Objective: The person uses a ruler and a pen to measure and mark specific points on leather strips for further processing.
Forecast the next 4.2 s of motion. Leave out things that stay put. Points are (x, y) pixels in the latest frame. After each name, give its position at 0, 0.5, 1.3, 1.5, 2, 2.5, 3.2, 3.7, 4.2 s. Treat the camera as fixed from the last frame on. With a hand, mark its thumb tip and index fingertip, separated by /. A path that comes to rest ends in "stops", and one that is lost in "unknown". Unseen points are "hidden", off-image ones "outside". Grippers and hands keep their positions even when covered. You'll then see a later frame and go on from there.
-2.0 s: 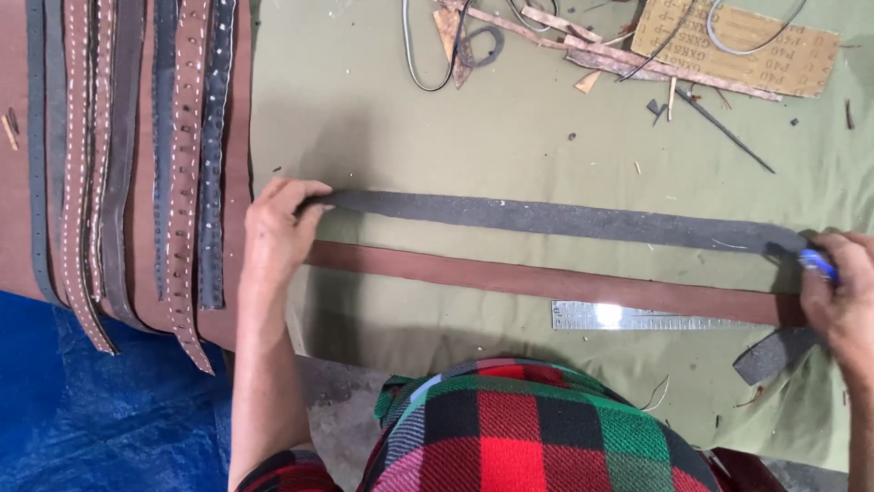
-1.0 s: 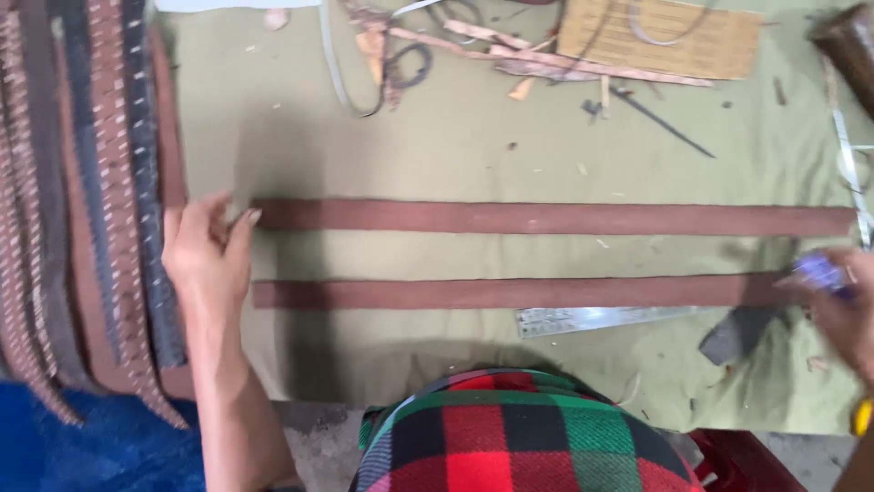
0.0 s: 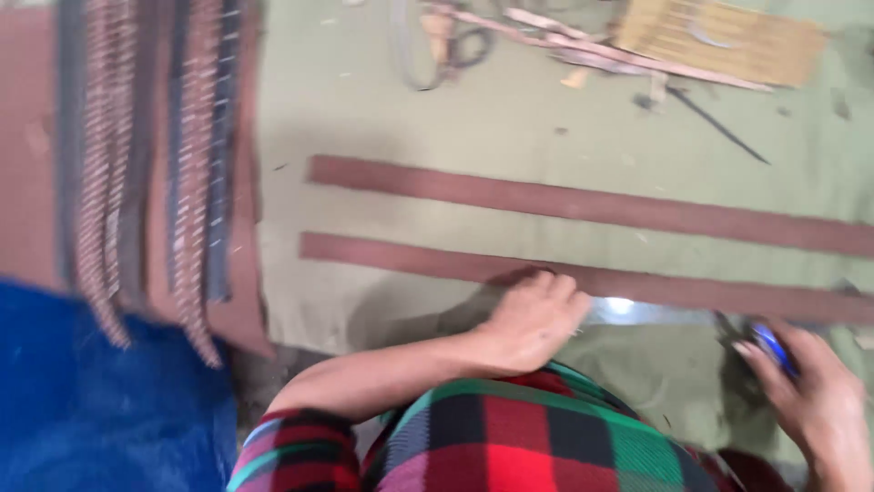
steel ruler: (662, 313) (655, 328) (493, 282) (491, 250) (434, 202) (435, 199) (435, 196) (431, 194) (427, 193)
blue ballpoint pen: (773, 348) (789, 340) (638, 324) (624, 292) (566, 230) (563, 219) (560, 219) (557, 217) (553, 215)
left hand: (562, 321)/(568, 315) (557, 348)/(542, 345) (344, 240)/(354, 249) (337, 217)/(344, 230) (323, 197)/(310, 176) (323, 193)/(305, 166) (323, 189)/(316, 166) stops
right hand: (746, 352)/(762, 326) (757, 339)/(776, 336) (615, 347)/(609, 282) (617, 302)/(612, 253) (554, 245)/(553, 203) (552, 239)/(551, 197) (548, 236)/(546, 197) stops

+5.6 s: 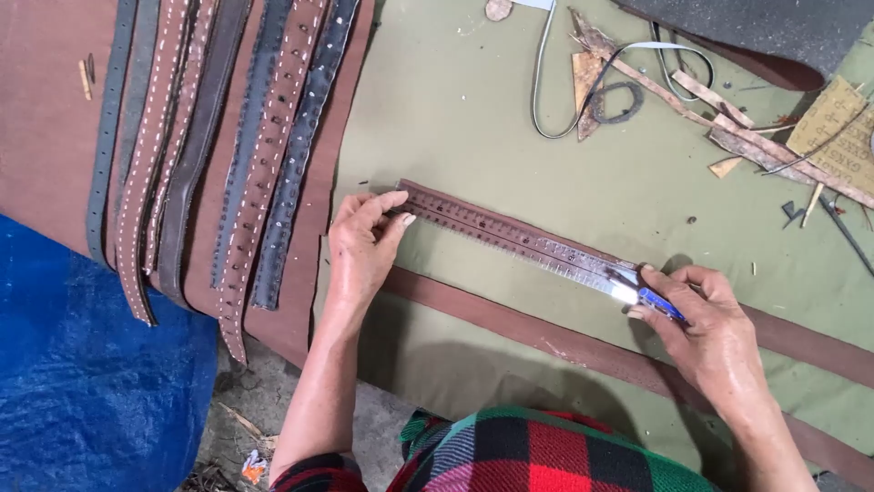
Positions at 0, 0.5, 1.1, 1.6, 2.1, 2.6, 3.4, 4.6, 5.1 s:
steel ruler: (520, 246) (520, 246) (520, 245) (520, 242) (529, 241) (531, 243) (512, 243) (500, 237) (503, 237)
blue ballpoint pen: (662, 306) (662, 305) (661, 303) (660, 302) (682, 309) (665, 338) (540, 216) (441, 185) (468, 203)
left hand: (408, 219)/(403, 193) (407, 220)/(401, 191) (410, 219)/(415, 195) (471, 281)/(521, 248) (487, 296)/(528, 259) (494, 298)/(528, 258) (494, 303)/(532, 260) (500, 304)/(527, 260) (496, 305)/(524, 264)
right hand: (641, 316)/(646, 273) (642, 314)/(646, 274) (640, 315)/(648, 271) (641, 313)/(648, 271) (666, 318)/(673, 275) (667, 341)/(653, 299) (507, 205)/(500, 203) (407, 183)/(410, 184) (431, 201)/(438, 207)

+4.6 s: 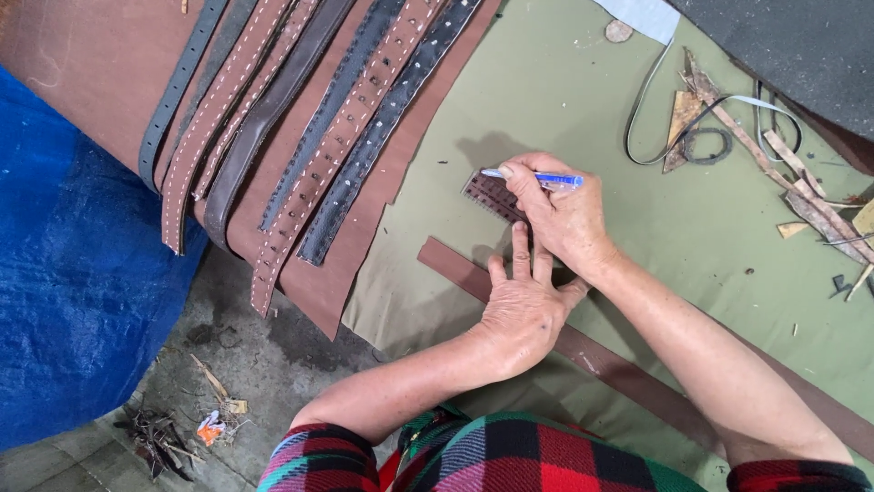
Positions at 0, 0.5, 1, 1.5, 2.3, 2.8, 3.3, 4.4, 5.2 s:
brown leather strip with grey back: (713, 332) (713, 332) (713, 332) (713, 332) (713, 332) (713, 332) (713, 332) (709, 337) (732, 351)
steel ruler: (567, 243) (570, 244) (589, 255) (589, 255) (593, 263) (588, 261) (603, 267) (567, 279) (697, 387)
blue ballpoint pen: (538, 178) (566, 200) (613, 238) (671, 273) (788, 350) (818, 373) (706, 339) (660, 355) outside
left hand: (552, 308)/(587, 272) (550, 307)/(584, 275) (547, 303)/(585, 276) (548, 303)/(589, 273) (559, 296)/(584, 271) (545, 287)/(587, 267) (546, 284)/(573, 261) (462, 160)/(450, 151) (496, 195)/(472, 167)
right hand: (505, 167)/(505, 169) (530, 190)/(533, 197) (579, 218)/(578, 224) (638, 251)/(636, 259) (751, 327)/(747, 333) (784, 353)/(775, 361) (690, 358)/(719, 320) (648, 384)/(665, 367) (844, 481)/(843, 469)

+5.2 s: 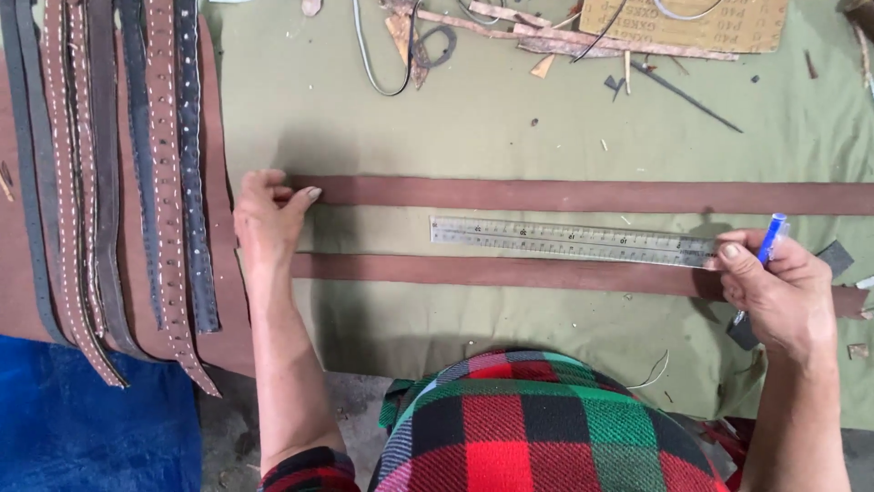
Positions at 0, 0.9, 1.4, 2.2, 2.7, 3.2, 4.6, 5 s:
brown leather strip with grey back: (587, 195) (506, 204) stops
steel ruler: (580, 243) (581, 246) (581, 236) (588, 224) (583, 218) (582, 216) (588, 208) (584, 206)
blue ballpoint pen: (765, 253) (758, 253) (775, 250) (757, 290) (769, 238) (767, 237) (755, 213) (751, 212)
left hand: (313, 191)/(281, 181) (303, 186)/(287, 165) (423, 231)/(415, 212) (437, 216)/(436, 206) (439, 212)/(439, 199) (444, 213)/(444, 194) stops
right hand: (723, 247)/(720, 237) (725, 253)/(717, 242) (743, 249)/(735, 239) (738, 232)/(733, 233) (736, 231)/(731, 231) (731, 228)/(725, 228) (715, 214)/(734, 207) (714, 213)/(734, 206)

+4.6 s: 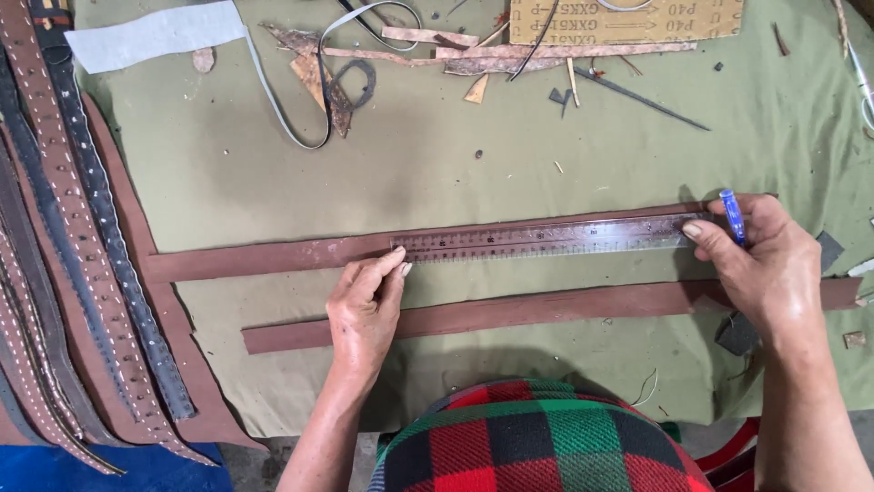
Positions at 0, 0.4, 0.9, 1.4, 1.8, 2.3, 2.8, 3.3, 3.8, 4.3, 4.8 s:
blue ballpoint pen: (733, 219) (729, 217) (727, 216) (725, 215) (724, 214) (729, 211) (731, 211) (728, 209) (731, 208) (742, 205) (480, 232)
left hand: (402, 269)/(400, 251) (403, 269)/(400, 251) (403, 270)/(402, 252) (425, 276)/(417, 258) (500, 288)/(491, 247) (506, 291)/(502, 249) (452, 265)/(459, 236) (447, 272)/(462, 236) (487, 304)/(513, 249) (466, 306)/(513, 248) (497, 302)/(509, 259)
right hand: (691, 223)/(710, 212) (690, 221)/(711, 210) (689, 220)/(713, 213) (686, 220)/(716, 211) (682, 218)/(716, 207) (687, 214)/(717, 200) (689, 214)/(720, 201) (687, 216)/(717, 202) (689, 214)/(720, 200) (700, 213)/(725, 206) (459, 230)/(453, 230)

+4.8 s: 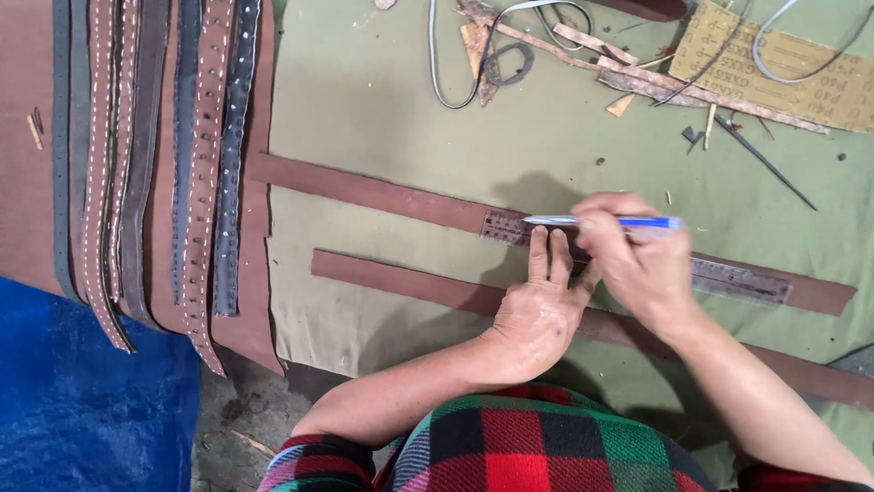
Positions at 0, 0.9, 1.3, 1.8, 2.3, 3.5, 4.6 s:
blue ballpoint pen: (604, 221) (572, 215) (613, 225) (653, 233) (710, 243) (813, 256) (796, 296)
left hand: (565, 301)/(593, 265) (565, 299)/(584, 266) (560, 299)/(592, 264) (557, 302)/(598, 263) (534, 296)/(602, 259) (526, 294)/(607, 259) (575, 270)/(598, 251)
right hand: (583, 214)/(577, 212) (538, 205)/(542, 206) (578, 215)/(583, 216) (615, 221)/(621, 225) (672, 237)/(671, 243) (777, 246)/(775, 250) (776, 319)/(794, 278)

